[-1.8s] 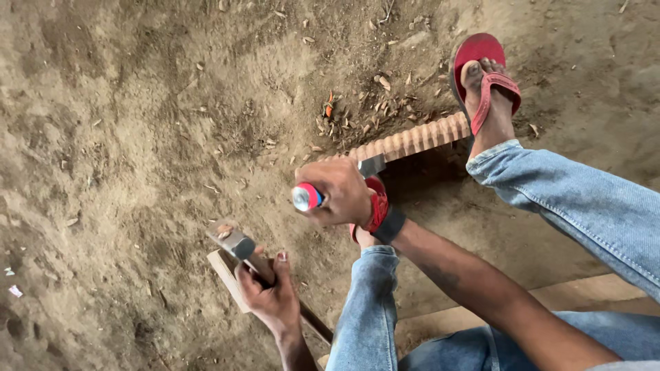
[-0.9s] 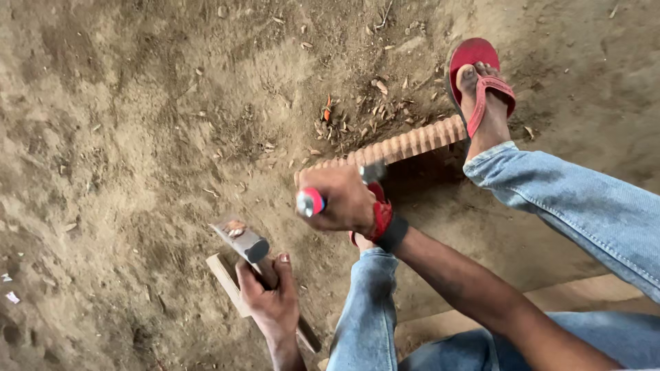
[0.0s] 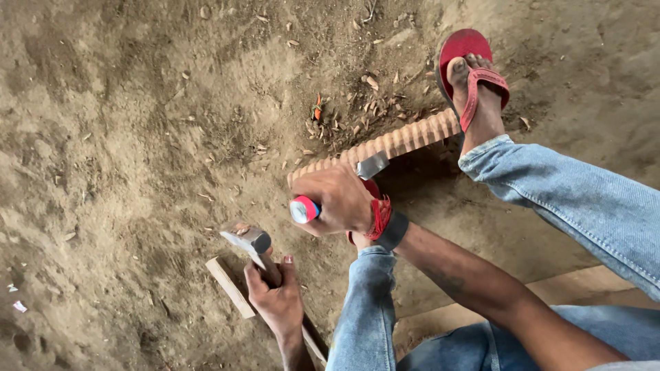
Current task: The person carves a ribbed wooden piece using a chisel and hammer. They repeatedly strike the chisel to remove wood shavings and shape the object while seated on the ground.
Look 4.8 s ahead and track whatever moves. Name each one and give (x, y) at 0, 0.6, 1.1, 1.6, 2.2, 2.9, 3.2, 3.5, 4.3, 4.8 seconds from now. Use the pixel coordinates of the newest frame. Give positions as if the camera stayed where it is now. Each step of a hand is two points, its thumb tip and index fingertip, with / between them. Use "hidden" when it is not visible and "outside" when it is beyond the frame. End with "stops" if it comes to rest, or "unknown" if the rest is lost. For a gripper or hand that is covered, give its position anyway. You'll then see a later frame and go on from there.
hammer with wooden handle: (268, 269) (249, 291) (268, 283) (273, 269) (272, 268) (256, 299) (273, 281) (278, 266) (289, 248) (299, 238)
chisel with pink and blue handle: (327, 196) (330, 196) (329, 193) (319, 197) (345, 189) (353, 196) (349, 192) (351, 192) (399, 151) (493, 132)
left hand: (288, 258)/(267, 251) (263, 271)/(251, 274) (288, 259)/(276, 260) (290, 256)/(273, 255) (292, 259)/(275, 255) (284, 267)/(272, 269) (298, 254)/(285, 250) (297, 250)/(278, 248) (304, 238)/(291, 235) (315, 233)/(299, 230)
right hand: (298, 211)/(306, 203) (302, 214)/(307, 200) (301, 211)/(306, 199) (287, 212)/(299, 206) (315, 207)/(323, 193) (327, 216)/(331, 201) (323, 212)/(328, 195) (327, 211)/(330, 195) (358, 160)/(367, 142) (514, 107)/(525, 106)

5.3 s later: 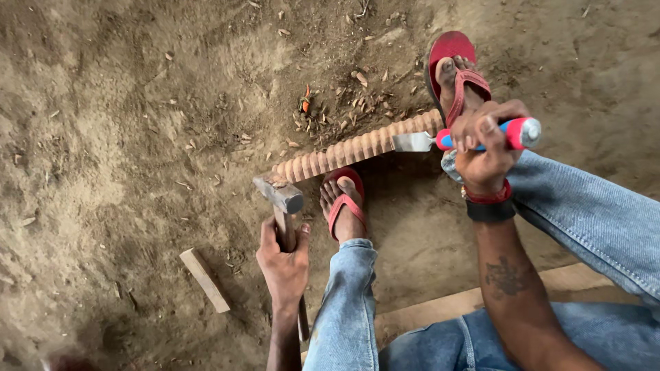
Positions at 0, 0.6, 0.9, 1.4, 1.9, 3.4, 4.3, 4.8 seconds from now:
hammer with wooden handle: (286, 230) (312, 195) (394, 155) (447, 170) (412, 177) (248, 208) stops
chisel with pink and blue handle: (469, 139) (468, 135) (469, 137) (473, 136) (476, 135) (537, 96) (496, 101) (367, 132)
ribbed wooden piece: (357, 149) (357, 149) (357, 149) (357, 149) (357, 149) (328, 166) (340, 169) (342, 167)
left hand: (303, 227)/(287, 219) (326, 204)/(309, 183) (380, 169)/(380, 132) (431, 182)/(432, 140) (434, 156)/(472, 117) (266, 202)/(262, 188) (288, 209)/(275, 185) (274, 209)/(245, 200)
right hand: (487, 118)/(490, 124) (475, 120)/(485, 117) (465, 110)/(471, 113) (514, 107)/(514, 104) (451, 115)/(459, 107) outside/(628, 92) (605, 62)/(577, 82) (351, 146)/(351, 117)

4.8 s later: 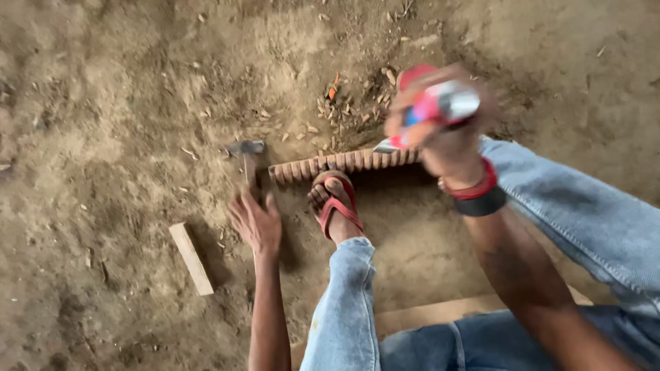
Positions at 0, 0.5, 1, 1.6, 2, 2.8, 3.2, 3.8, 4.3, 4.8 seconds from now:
hammer with wooden handle: (253, 188) (240, 210) (218, 236) (227, 233) (185, 261) (269, 225) (276, 227) (231, 238) (228, 259) (230, 258)
chisel with pink and blue handle: (421, 115) (315, 185) (319, 183) (323, 176) (327, 176) (323, 172) (331, 174) (323, 192) (329, 194) (330, 170)
left hand: (275, 196)/(248, 182) (246, 224)/(241, 222) (236, 236)/(236, 236) (250, 238)/(248, 246) (216, 252)/(210, 257) (268, 243)/(263, 243) (282, 238)/(269, 248) (248, 242)/(237, 247) (250, 255)/(240, 259) (254, 249)/(243, 254)
right hand: (404, 125)/(406, 99) (264, 226)/(283, 197) (266, 195)/(286, 189) (282, 182)/(300, 180) (294, 193)/(307, 179) (290, 187)/(303, 171) (299, 185)/(312, 171) (284, 207)/(293, 197) (297, 208)/(305, 198) (299, 182)/(312, 171)

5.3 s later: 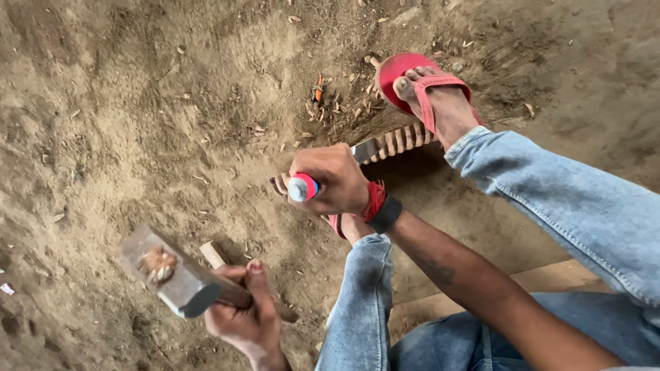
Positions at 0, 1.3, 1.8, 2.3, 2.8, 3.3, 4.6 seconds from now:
hammer with wooden handle: (227, 291) (233, 295) (218, 309) (249, 262) (233, 257) (251, 248) (253, 256)
chisel with pink and blue handle: (321, 178) (320, 184) (333, 179) (326, 174) (313, 189) (342, 186) (349, 200)
left hand: (251, 265)/(246, 270) (262, 278)/(248, 276) (258, 286)/(241, 286) (266, 249)/(251, 247) (261, 248)/(242, 248) (278, 246)/(258, 246) (274, 253)/(252, 248)
right hand: (291, 194)/(300, 182) (288, 205)/(297, 190) (299, 196)/(311, 187) (298, 188)/(306, 180) (276, 212)/(274, 197) (310, 210)/(320, 190) (314, 225)/(324, 210)

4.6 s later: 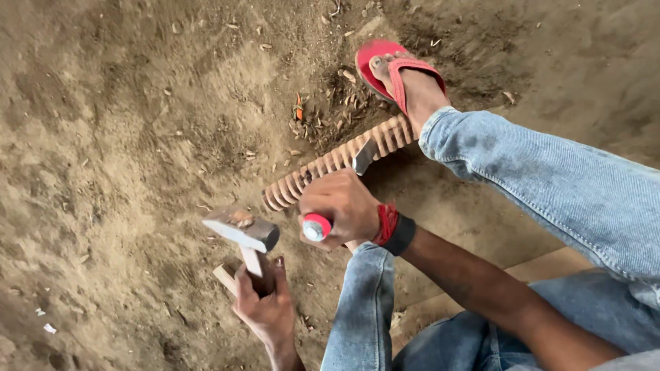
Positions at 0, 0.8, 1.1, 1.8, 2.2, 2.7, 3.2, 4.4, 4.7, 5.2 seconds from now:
hammer with wooden handle: (257, 268) (269, 326) (298, 281) (252, 290) (258, 272) (254, 264) (285, 246) (294, 245) (294, 245) (227, 189)
chisel with pink and blue handle: (334, 203) (344, 212) (343, 209) (332, 213) (325, 243) (321, 255) (327, 256) (371, 100) (375, 99) (342, 105)
left hand: (277, 263)/(255, 261) (301, 289)/(286, 305) (309, 274)/(298, 275) (278, 275)/(267, 280) (280, 260)/(269, 265) (276, 254)/(266, 262) (291, 240)/(268, 237) (296, 231)/(266, 224) (293, 233)/(276, 227) (246, 189)/(205, 170)
right hand: (305, 231)/(311, 216) (316, 237)/(328, 228) (316, 235)/(326, 220) (299, 241)/(316, 230) (296, 278)/(314, 269) (298, 304)/(312, 292) (308, 303)/(318, 291) (378, 44)/(381, 46) (377, 41)/(382, 41) (321, 67)/(336, 56)

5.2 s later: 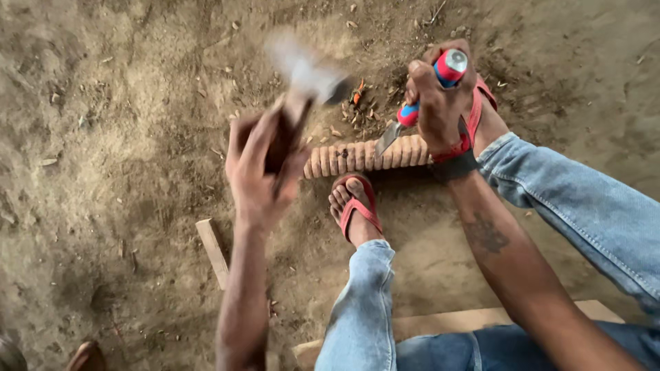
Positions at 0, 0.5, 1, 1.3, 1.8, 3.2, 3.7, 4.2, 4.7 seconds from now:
hammer with wooden handle: (286, 139) (408, 78) (316, 98) (300, 102) (321, 117) (312, 113) (390, 140) (359, 148) (278, 209)
chisel with pink and blue handle: (418, 105) (448, 90) (435, 74) (432, 102) (436, 99) (435, 109) (447, 130) (427, 124) (511, 82)
left hand: (302, 146)/(275, 112) (431, 102)/(450, 30) (330, 106)/(318, 48) (312, 113)/(294, 58) (342, 126)/(330, 70) (333, 114)/(324, 63) (405, 146)/(432, 103) (378, 156)/(392, 115) (283, 199)/(267, 178)
right hand: (414, 63)/(434, 59) (426, 58)/(449, 29) (487, 14)/(481, 22) (458, 43)/(461, 52) (462, 34)/(462, 55) (455, 57)/(463, 60) (424, 117)/(434, 99) (450, 75)/(462, 77) (621, 31)/(589, 49)

